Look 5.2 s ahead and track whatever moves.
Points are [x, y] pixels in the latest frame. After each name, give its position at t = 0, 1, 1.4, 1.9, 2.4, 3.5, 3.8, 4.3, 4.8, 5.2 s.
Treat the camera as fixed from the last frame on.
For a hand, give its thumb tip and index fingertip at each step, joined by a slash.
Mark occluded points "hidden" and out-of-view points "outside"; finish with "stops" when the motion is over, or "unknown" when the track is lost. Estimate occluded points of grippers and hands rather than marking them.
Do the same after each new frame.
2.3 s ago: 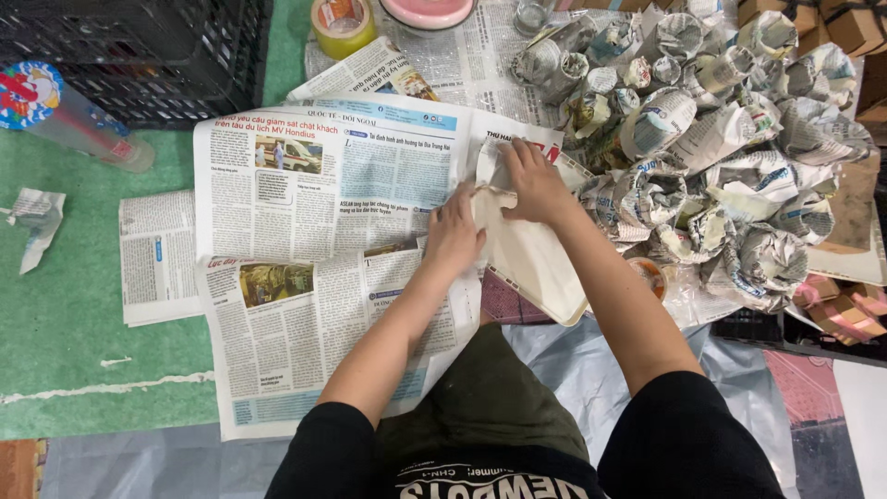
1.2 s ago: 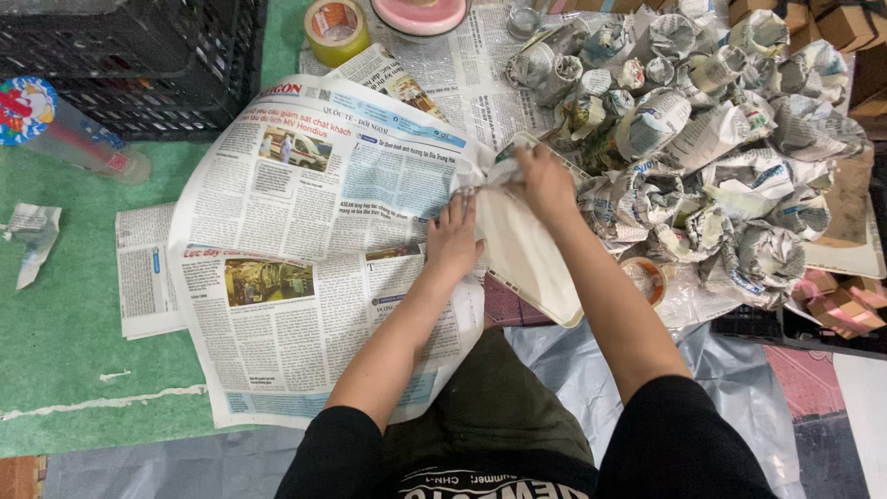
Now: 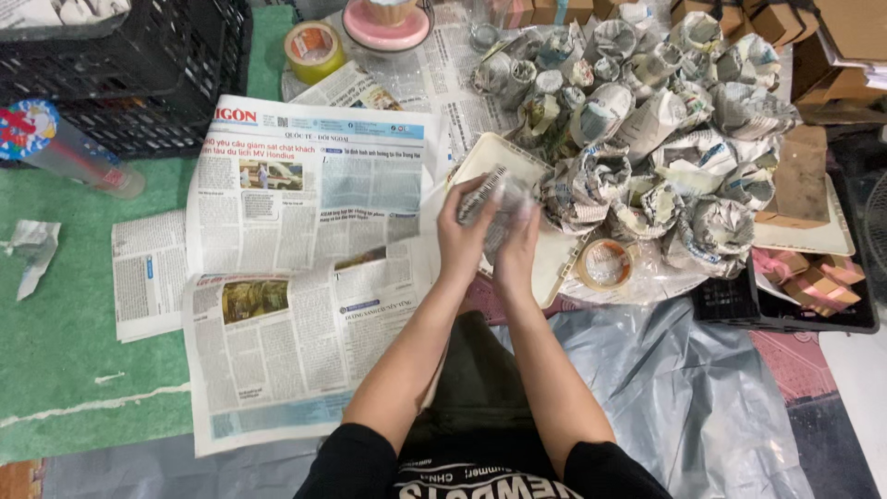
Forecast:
torn newspaper piece wrapping a small cup: [493, 208] [515, 235] [512, 217] [504, 215] [503, 199] [518, 217] [502, 191] [485, 185] [489, 192] [493, 191]
left hand: [498, 197]/[485, 182] [502, 212]/[513, 189] [508, 216]/[501, 190] [496, 206]/[472, 181] [485, 205]/[470, 187] [481, 198]/[486, 178] [476, 212]/[482, 195] [466, 195]/[460, 165] [480, 202]/[477, 188] [486, 194]/[483, 168]
right hand: [515, 209]/[512, 195] [538, 215]/[524, 213] [535, 209]/[516, 202] [523, 220]/[530, 210] [516, 222]/[521, 212] [539, 254]/[555, 242] [513, 195]/[524, 179] [478, 213]/[481, 194] [520, 203]/[525, 182] [499, 194]/[512, 186]

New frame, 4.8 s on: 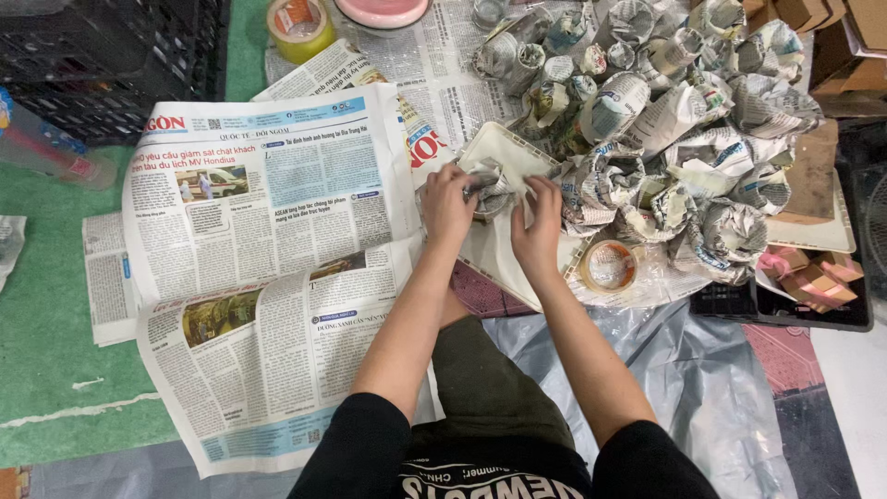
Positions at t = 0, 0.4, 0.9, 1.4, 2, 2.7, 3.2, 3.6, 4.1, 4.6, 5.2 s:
torn newspaper piece wrapping a small cup: [488, 189] [492, 187] [483, 189] [483, 182] [481, 199] [490, 200] [485, 199] [490, 205] [494, 208] [493, 206] [494, 196]
left hand: [478, 198]/[475, 183] [485, 190]/[482, 161] [454, 188]/[454, 181] [469, 190]/[464, 166] [473, 191]/[484, 171] [474, 207]/[484, 166] [475, 204]/[472, 168] [481, 211]/[480, 197] [472, 212]/[484, 204] [486, 211]/[490, 184] [486, 210]/[489, 200]
right hand: [521, 204]/[528, 181] [499, 190]/[513, 182] [501, 191]/[518, 168] [497, 197]/[505, 159] [497, 218]/[493, 200] [508, 201]/[504, 180] [496, 234]/[490, 214] [498, 232]/[497, 203] [504, 250]/[506, 242] [496, 237]/[507, 218] [498, 236]/[495, 210]

